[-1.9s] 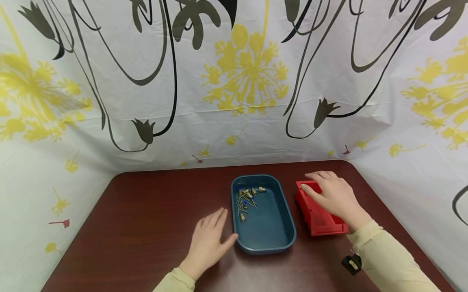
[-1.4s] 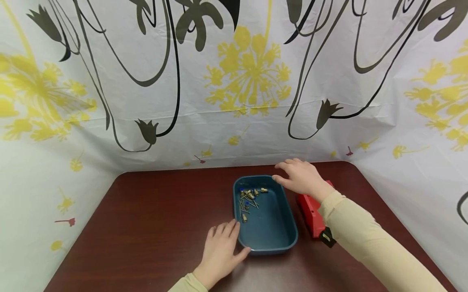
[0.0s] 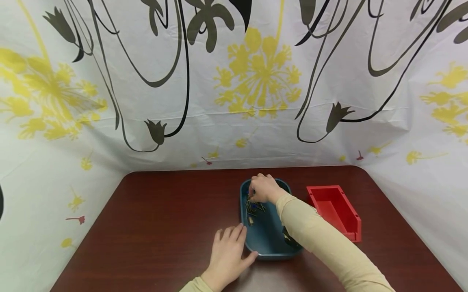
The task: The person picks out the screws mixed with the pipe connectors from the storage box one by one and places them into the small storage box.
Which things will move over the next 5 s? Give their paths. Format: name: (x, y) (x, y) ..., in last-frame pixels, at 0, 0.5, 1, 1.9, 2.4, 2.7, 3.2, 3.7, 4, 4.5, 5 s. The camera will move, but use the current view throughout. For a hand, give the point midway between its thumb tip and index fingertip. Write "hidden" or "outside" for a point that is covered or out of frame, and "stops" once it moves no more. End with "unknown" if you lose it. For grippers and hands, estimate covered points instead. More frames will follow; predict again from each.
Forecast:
right hand: (255, 201) (257, 209) (256, 212) (255, 213) (254, 212) (254, 213) (256, 214) (257, 211) (258, 208) (263, 202) (275, 198)

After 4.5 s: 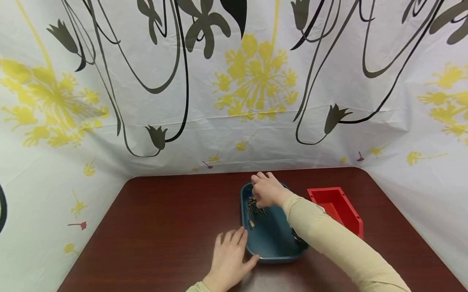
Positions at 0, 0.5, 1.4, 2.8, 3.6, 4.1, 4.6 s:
small metal screw: hidden hidden (306, 189) (323, 206) (324, 219) hidden hidden
right hand: (263, 204) (275, 200) (314, 193) (332, 210) (331, 219) (328, 222) (326, 222)

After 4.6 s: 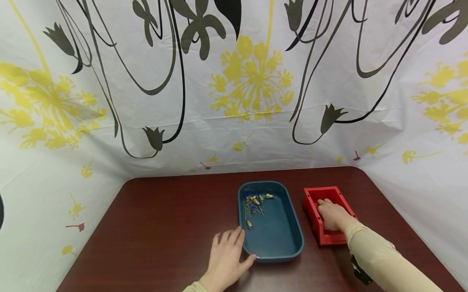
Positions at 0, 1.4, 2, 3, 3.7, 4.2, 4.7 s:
right hand: (322, 222) (320, 197) (292, 191) (263, 197) (259, 204) (260, 208) (261, 209)

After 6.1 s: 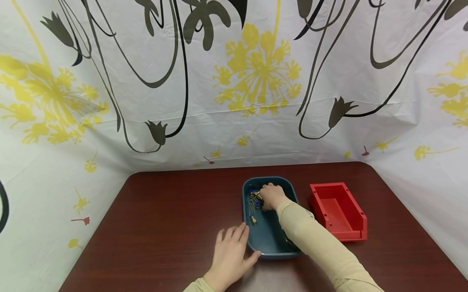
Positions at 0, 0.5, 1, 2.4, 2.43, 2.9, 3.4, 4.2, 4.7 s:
small metal screw: hidden hidden hidden hidden hidden (282, 192) (298, 189) (324, 191) (329, 196)
right hand: (267, 206) (266, 204) (266, 205) (276, 195) (277, 195) (293, 194) (310, 193) (336, 197) (340, 201)

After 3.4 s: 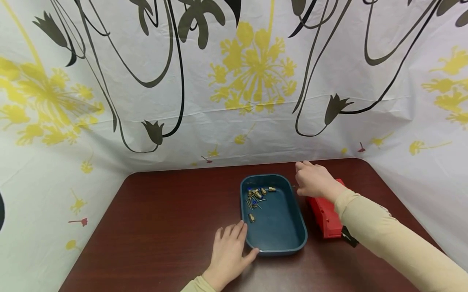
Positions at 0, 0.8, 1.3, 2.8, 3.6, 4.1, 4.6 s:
small metal screw: (295, 187) (320, 188) (326, 193) hidden hidden hidden hidden
right hand: (307, 190) (333, 193) (336, 198) (331, 211) (327, 213) (329, 211) (328, 196)

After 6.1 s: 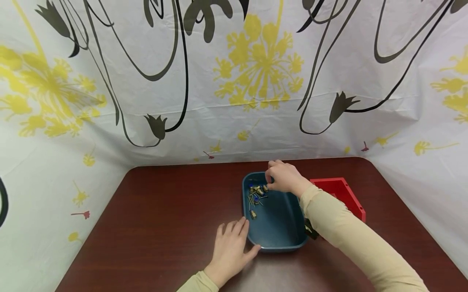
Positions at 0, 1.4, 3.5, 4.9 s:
right hand: (272, 187) (267, 198) stops

